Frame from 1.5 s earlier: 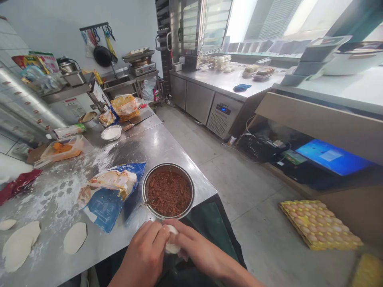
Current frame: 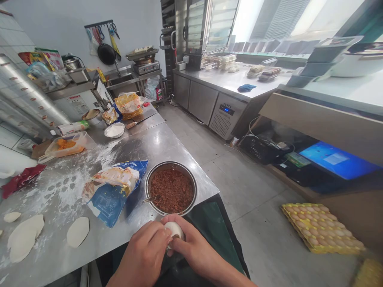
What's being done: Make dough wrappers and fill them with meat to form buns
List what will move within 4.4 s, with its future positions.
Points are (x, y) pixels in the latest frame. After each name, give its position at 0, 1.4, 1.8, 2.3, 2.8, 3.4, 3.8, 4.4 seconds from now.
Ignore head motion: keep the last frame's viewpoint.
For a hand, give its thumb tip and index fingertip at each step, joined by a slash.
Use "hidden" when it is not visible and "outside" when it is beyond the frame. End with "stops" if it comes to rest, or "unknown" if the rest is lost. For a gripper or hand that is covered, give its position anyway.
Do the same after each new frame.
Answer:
white filled dough bun: (174, 234) (175, 239) (174, 240) (174, 240) (174, 237) (175, 239) (176, 239) (171, 242)
left hand: (165, 237)/(172, 238) (165, 234)/(171, 233) (161, 238)/(170, 232) (162, 242)/(172, 234) (164, 244)/(172, 234) (166, 245)/(174, 239) (162, 242)/(172, 244) (159, 245)/(169, 245)
right hand: (166, 241)/(163, 227) (171, 211)/(164, 231) (169, 212)/(164, 233) (170, 212)/(160, 230) (170, 209)/(163, 234) (169, 210)/(163, 235) (169, 210)/(164, 236) (168, 212)/(158, 232)

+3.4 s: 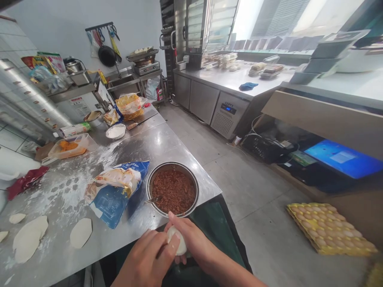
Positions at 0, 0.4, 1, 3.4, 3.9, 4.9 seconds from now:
white filled dough bun: (177, 241) (178, 242) (173, 245) (92, 207) (92, 207) hidden
round dough wrapper: (81, 233) (81, 233) (81, 233) (96, 266) (153, 268) (234, 222)
left hand: (168, 248)/(176, 241) (164, 244)/(174, 246) (161, 247)/(171, 247) (98, 244)/(104, 240) (144, 254)/(148, 249) (196, 196)/(194, 186)
right hand: (171, 212)/(165, 237) (170, 211)/(166, 237) (169, 214)/(160, 234) (121, 254)/(114, 246) (158, 250)/(153, 247) (237, 206)/(219, 196)

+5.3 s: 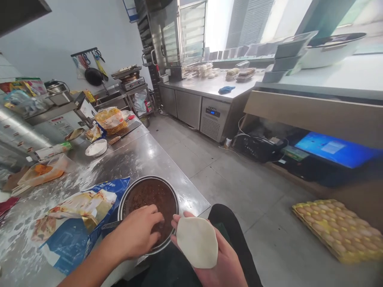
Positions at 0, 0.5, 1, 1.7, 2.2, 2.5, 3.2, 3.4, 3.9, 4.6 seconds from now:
round dough wrapper: (197, 242) (197, 241) (198, 238) (165, 220) (165, 222) (164, 220) (183, 217) (181, 219) (179, 218) (167, 220)
portion of minced meat filling: hidden hidden hidden (162, 216) (164, 220) (163, 215) (182, 214) (181, 216) (178, 216) (167, 216)
left hand: (160, 233)/(167, 223) (158, 236)/(165, 224) (156, 229)/(163, 227) (157, 223)/(173, 211) (157, 218)/(171, 218) (152, 212)/(163, 210) (154, 237)/(156, 218) (156, 234)/(160, 224) (150, 221)/(157, 221) (163, 225)/(174, 227)
right hand: (207, 221)/(186, 214) (207, 219)/(187, 213) (209, 213)/(188, 209) (171, 196)/(162, 195) (173, 196)/(161, 196) (173, 195)/(160, 193) (190, 203)/(180, 191) (188, 204)/(179, 195) (186, 199)/(176, 195) (173, 200)/(162, 201)

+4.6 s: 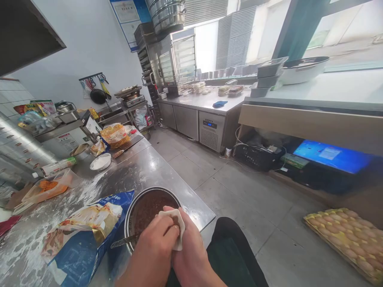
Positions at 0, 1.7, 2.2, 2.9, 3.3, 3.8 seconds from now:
round dough wrapper: (174, 227) hidden (167, 224) (152, 235) (119, 277) (132, 272)
portion of minced meat filling: (174, 223) hidden (166, 222) (152, 233) (119, 275) (132, 273)
pinch of shredded cheese: hidden hidden hidden (103, 229) (95, 270) (132, 268)
left hand: (170, 233)/(181, 235) (104, 229)/(99, 222) (105, 232)/(103, 222) (102, 234)/(102, 235) (91, 268)/(99, 268) (122, 273)/(134, 264)

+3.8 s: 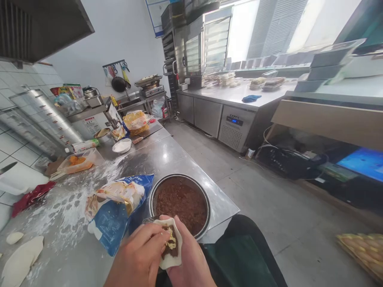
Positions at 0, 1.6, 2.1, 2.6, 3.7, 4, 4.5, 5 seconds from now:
round dough wrapper: (170, 242) hidden (161, 256) (177, 285) outside outside outside outside
portion of minced meat filling: (171, 243) hidden (163, 262) outside hidden hidden hidden hidden
pinch of shredded cheese: (171, 239) hidden (162, 252) (176, 283) outside outside outside outside

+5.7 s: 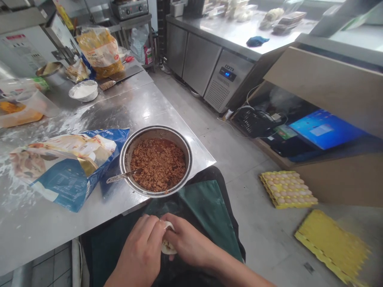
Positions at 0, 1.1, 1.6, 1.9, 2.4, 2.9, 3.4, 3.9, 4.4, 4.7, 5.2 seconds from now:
round dough wrapper: (168, 238) (169, 229) (167, 226) (167, 224) (169, 228) (169, 227) (167, 228) stops
left hand: (159, 231)/(166, 229) (158, 225)/(164, 227) (158, 227)/(166, 222) (156, 224)/(164, 217) (160, 226)/(168, 218) (160, 227)/(165, 228) (158, 227)/(169, 214) (161, 226)/(165, 228) (158, 228)/(167, 222) (157, 228)/(167, 221) (155, 231)/(162, 230)
right hand: (160, 230)/(160, 232) (163, 221)/(160, 224) (162, 235)/(157, 220) (164, 219)/(157, 216) (163, 222)/(160, 225) (164, 222)/(159, 223) (165, 223)/(158, 217) (167, 202)/(160, 221) (167, 201)/(158, 225) (168, 198)/(158, 224) (164, 202)/(159, 224)

